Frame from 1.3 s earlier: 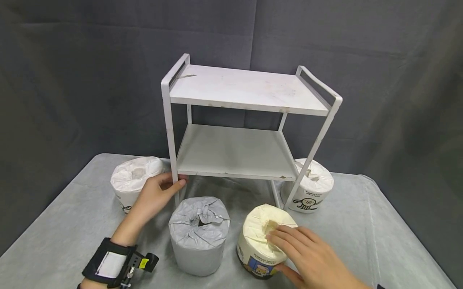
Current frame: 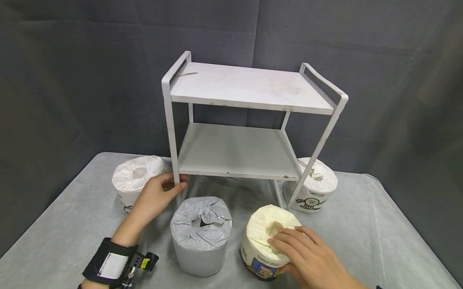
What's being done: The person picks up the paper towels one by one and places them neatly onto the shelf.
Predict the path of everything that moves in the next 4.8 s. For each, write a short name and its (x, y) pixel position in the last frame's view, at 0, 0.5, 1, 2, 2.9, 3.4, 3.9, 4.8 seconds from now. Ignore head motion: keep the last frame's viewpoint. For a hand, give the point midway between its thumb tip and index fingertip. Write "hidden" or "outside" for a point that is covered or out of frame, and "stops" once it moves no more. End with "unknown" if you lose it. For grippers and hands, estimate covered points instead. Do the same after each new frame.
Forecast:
cream cartoon-print paper roll: (269, 241) (275, 233) (277, 223) (269, 200) (253, 177) (251, 167) (243, 158) (237, 145)
right hand: (271, 246) (279, 241) (281, 232) (275, 210) (257, 187) (254, 179) (245, 168) (239, 153)

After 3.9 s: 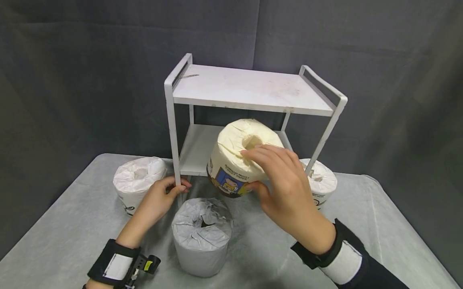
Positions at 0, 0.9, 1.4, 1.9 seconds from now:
cream cartoon-print paper roll: (244, 158) (238, 146) (232, 144) (220, 142)
right hand: (246, 168) (240, 153) (233, 149) (221, 145)

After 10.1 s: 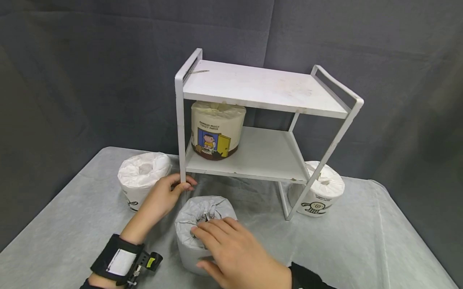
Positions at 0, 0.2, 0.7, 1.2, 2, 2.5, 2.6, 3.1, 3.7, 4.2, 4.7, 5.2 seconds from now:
gray-wrapped paper roll: (205, 235) (206, 236) (206, 235) (207, 235) (205, 235) (206, 234) (206, 234) (207, 234) (209, 234) (210, 222) (221, 207) (242, 182)
right hand: (198, 241) (197, 242) (197, 242) (198, 242) (193, 242) (195, 243) (194, 243) (198, 239) (202, 235) (202, 231) (217, 220) (240, 199)

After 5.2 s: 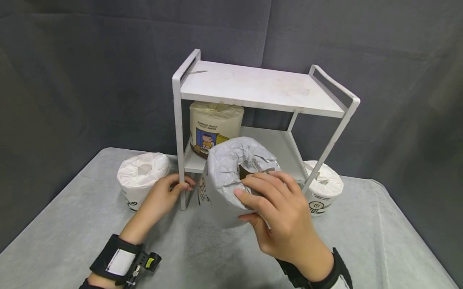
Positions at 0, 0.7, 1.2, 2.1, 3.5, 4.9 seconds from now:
gray-wrapped paper roll: (239, 181) (266, 161) (275, 155) (280, 153) (273, 148) (272, 143)
right hand: (237, 198) (264, 171) (273, 163) (275, 159) (267, 142) (266, 135)

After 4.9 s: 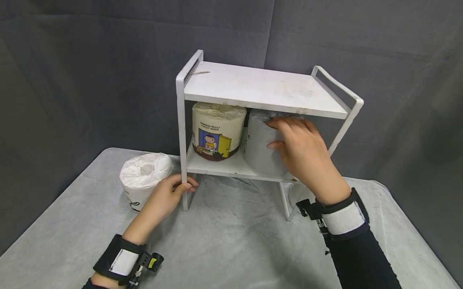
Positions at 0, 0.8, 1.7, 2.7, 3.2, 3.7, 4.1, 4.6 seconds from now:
right hand: (268, 135) (270, 132) (259, 130) (266, 135) (269, 136) (271, 137) (274, 136) (272, 133)

